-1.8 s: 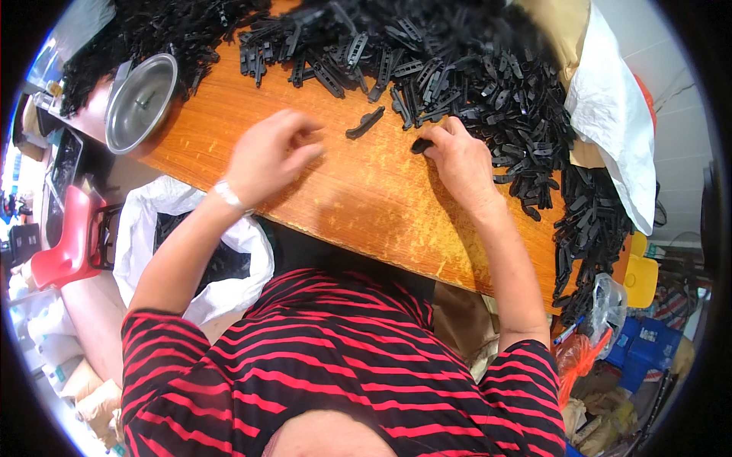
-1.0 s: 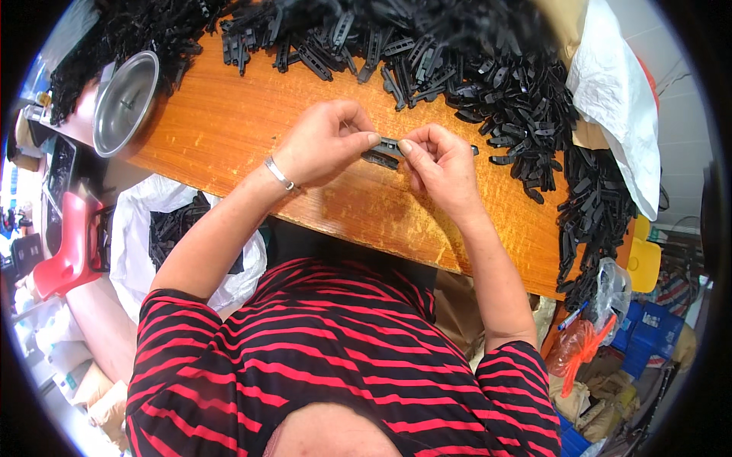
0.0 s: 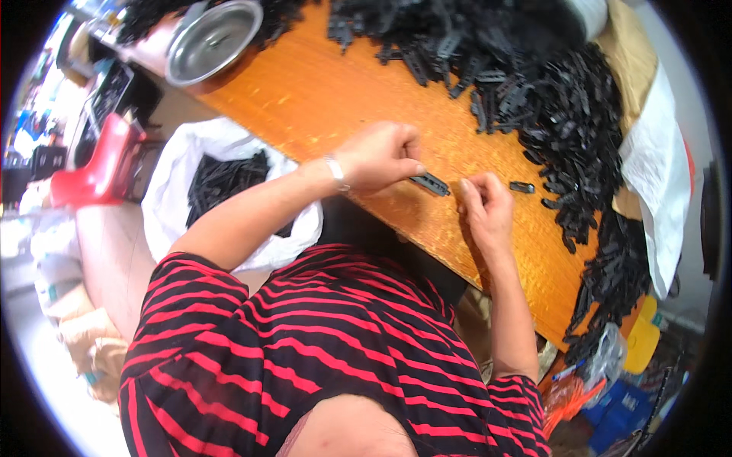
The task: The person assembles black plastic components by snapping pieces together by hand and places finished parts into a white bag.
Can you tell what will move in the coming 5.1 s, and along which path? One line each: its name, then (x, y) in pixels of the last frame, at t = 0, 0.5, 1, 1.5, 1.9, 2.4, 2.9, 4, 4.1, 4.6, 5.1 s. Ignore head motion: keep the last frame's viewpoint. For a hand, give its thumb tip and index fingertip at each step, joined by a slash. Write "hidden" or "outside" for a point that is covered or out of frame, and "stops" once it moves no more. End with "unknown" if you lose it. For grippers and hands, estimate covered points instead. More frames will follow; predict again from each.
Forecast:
white woven bag of black parts: (229, 192) (229, 192) (232, 207) (230, 208) (227, 212) (227, 222) (223, 221) (225, 203) (227, 210) (227, 209) (214, 220)
left hand: (413, 170)/(400, 161) (214, 156)/(209, 148) (194, 146)/(194, 138) (181, 124)/(180, 117) (172, 141)/(171, 127) (152, 215)/(154, 205) (237, 191)/(221, 164) (283, 207)/(271, 173) (282, 216)/(269, 182) (277, 207)/(264, 177) (259, 220)/(255, 190)
right hand: (460, 182)/(465, 189) (373, 209)/(378, 208) (294, 238)/(293, 216) (322, 229)/(320, 210) (329, 235)/(329, 208) (323, 238)/(321, 214) (309, 253)/(306, 229) (260, 255)/(251, 234) (264, 261)/(255, 239) (267, 266)/(259, 242) (284, 264)/(281, 236)

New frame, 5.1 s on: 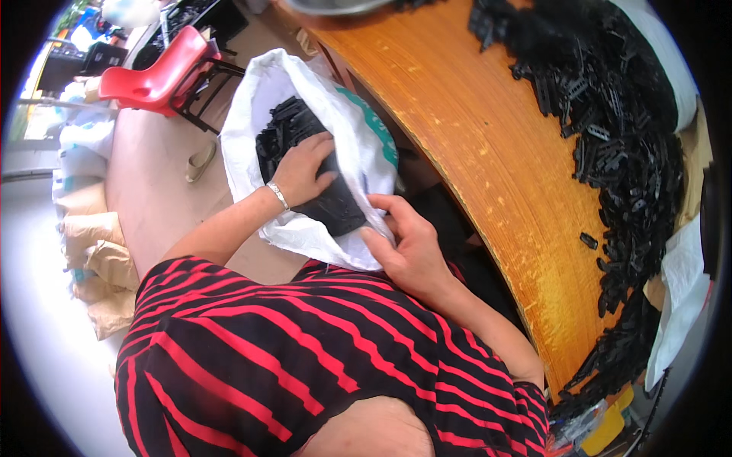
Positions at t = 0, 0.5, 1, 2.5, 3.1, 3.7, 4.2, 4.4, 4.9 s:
white woven bag of black parts: (309, 160) (311, 160) (393, 169) stops
short black plastic clip: (588, 240) (588, 240) (588, 240) (588, 240) (587, 237) (557, 221) (530, 206) (530, 201) (534, 213)
black perforated plastic strip: hidden hidden hidden (553, 148) (553, 148) (553, 148) (551, 186) (560, 194) (550, 213)
left hand: (329, 176)/(337, 145) (285, 164)/(292, 131) (472, 9)/outside (553, 48)/(549, 31) (505, 56)/(515, 29) (509, 132)/(542, 107) (522, 172)/(535, 169) (530, 183)/(538, 177) (538, 195)/(527, 190)
right hand: (363, 234)/(368, 202) (372, 224)/(377, 199) (431, 222)/(423, 208) (428, 226)/(425, 214) (587, 247)/(594, 243) (558, 227)/(569, 219) (533, 223)/(542, 221) (531, 218)/(544, 216) (546, 217)/(543, 220)

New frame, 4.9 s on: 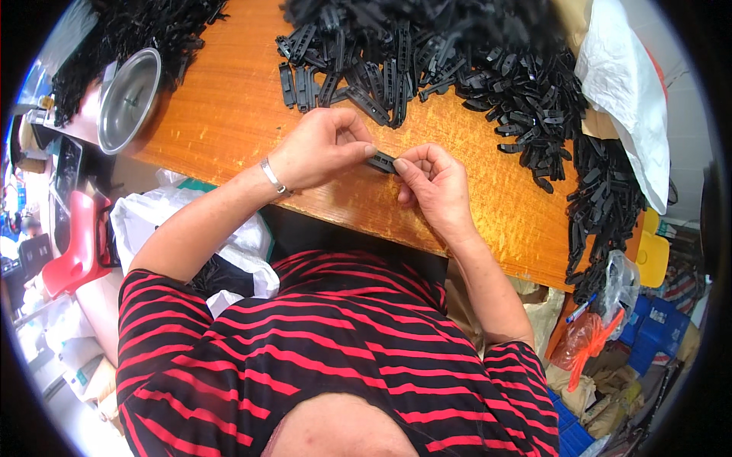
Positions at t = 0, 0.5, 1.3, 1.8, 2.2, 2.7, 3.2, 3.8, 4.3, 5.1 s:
short black plastic clip: hidden hidden (496, 147) (410, 164) (384, 162) (362, 165) (373, 174) (359, 171) hidden hidden
black perforated plastic strip: (311, 89) (311, 89) (311, 89) (299, 93) (289, 97) (358, 146) (372, 166) (360, 167) hidden hidden
short black plastic clip: hidden hidden hidden hidden hidden hidden hidden hidden (504, 128) (414, 154)
black perforated plastic strip: hidden hidden hidden hidden (313, 98) (313, 98) (313, 98) (313, 98) (313, 98) (310, 116)
left hand: (372, 149)/(361, 152) (365, 148)/(349, 145) (181, 238)/(176, 233) (304, 114)/(311, 96) (274, 102)/(274, 85) (336, 136)/(342, 125) (356, 169)/(347, 169) (346, 164)/(328, 165) (167, 238)/(164, 234) (301, 118)/(309, 105)
right hand: (397, 160)/(400, 163) (388, 163)/(399, 168) (496, 147)/(497, 136) (425, 154)/(429, 145) (399, 171)/(399, 156) (372, 160)/(372, 152) (386, 170)/(397, 172) (376, 168)/(391, 171) (504, 135)/(507, 122) (430, 144)/(434, 140)

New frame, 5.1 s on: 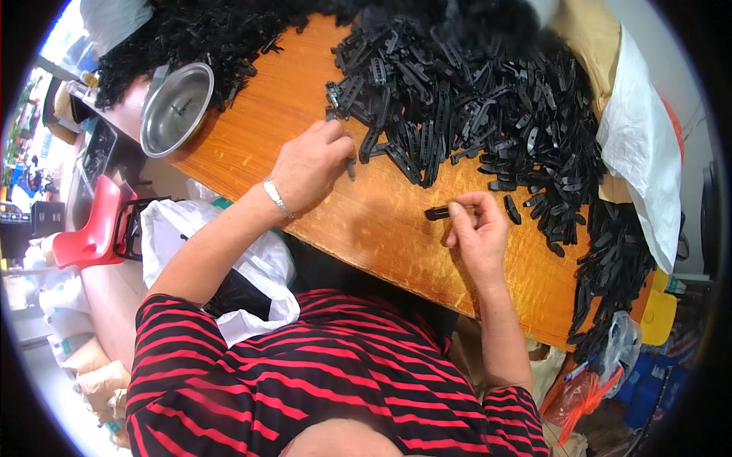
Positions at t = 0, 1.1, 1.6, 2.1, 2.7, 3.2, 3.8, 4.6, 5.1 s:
short black plastic clip: (439, 213) (392, 221) (394, 231) (394, 229) hidden hidden hidden hidden hidden
black perforated plastic strip: (350, 167) (392, 242) (398, 227) (397, 226) hidden hidden hidden hidden hidden
short black plastic clip: (502, 185) (502, 185) (502, 185) (502, 185) (479, 215) (409, 222) (389, 218) stops
black perforated plastic strip: (368, 144) (368, 144) (368, 144) (368, 144) (368, 144) (368, 151) (359, 173) (394, 218) (391, 219)
left hand: (340, 164)/(349, 154) (382, 230)/(378, 223) (387, 216)/(380, 207) (385, 209)/(373, 201) (208, 231)/(199, 223) (357, 156)/(368, 143) (357, 173)/(352, 149) (379, 215)/(372, 214) (381, 208)/(370, 211)
right hand: (455, 205)/(459, 201) (405, 245)/(410, 241) (400, 239)/(407, 239) (398, 235)/(411, 239) (477, 221)/(484, 211) (436, 226)/(433, 208) (389, 223)/(395, 205) (404, 216)/(412, 220) (401, 218)/(415, 218)

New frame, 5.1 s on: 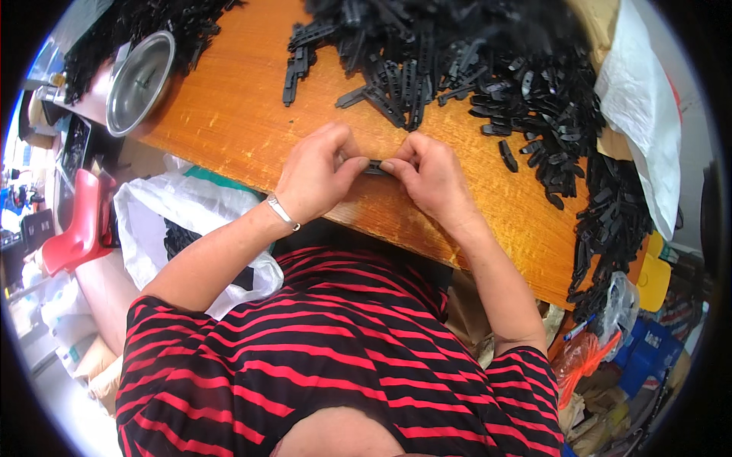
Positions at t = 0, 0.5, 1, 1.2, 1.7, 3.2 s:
short black plastic clip: (374, 170) (173, 232) hidden hidden hidden hidden
black perforated plastic strip: (374, 167) (173, 229) hidden hidden hidden hidden
short black plastic clip: (495, 130) (508, 143) (406, 167) (402, 170) (370, 166) (370, 167)
black perforated plastic strip: (351, 98) (351, 98) (351, 98) (354, 94) (342, 113) (372, 163)
left hand: (362, 155)/(350, 158) (163, 223)/(154, 219) (341, 104)/(343, 88) (351, 101)/(348, 87) (344, 101)/(340, 94) (355, 159)/(343, 159)
right hand: (385, 166)/(400, 165) (499, 146)/(507, 142) (428, 156)/(425, 150) (424, 165)/(422, 153) (371, 179)/(378, 165) (385, 165)/(392, 169)

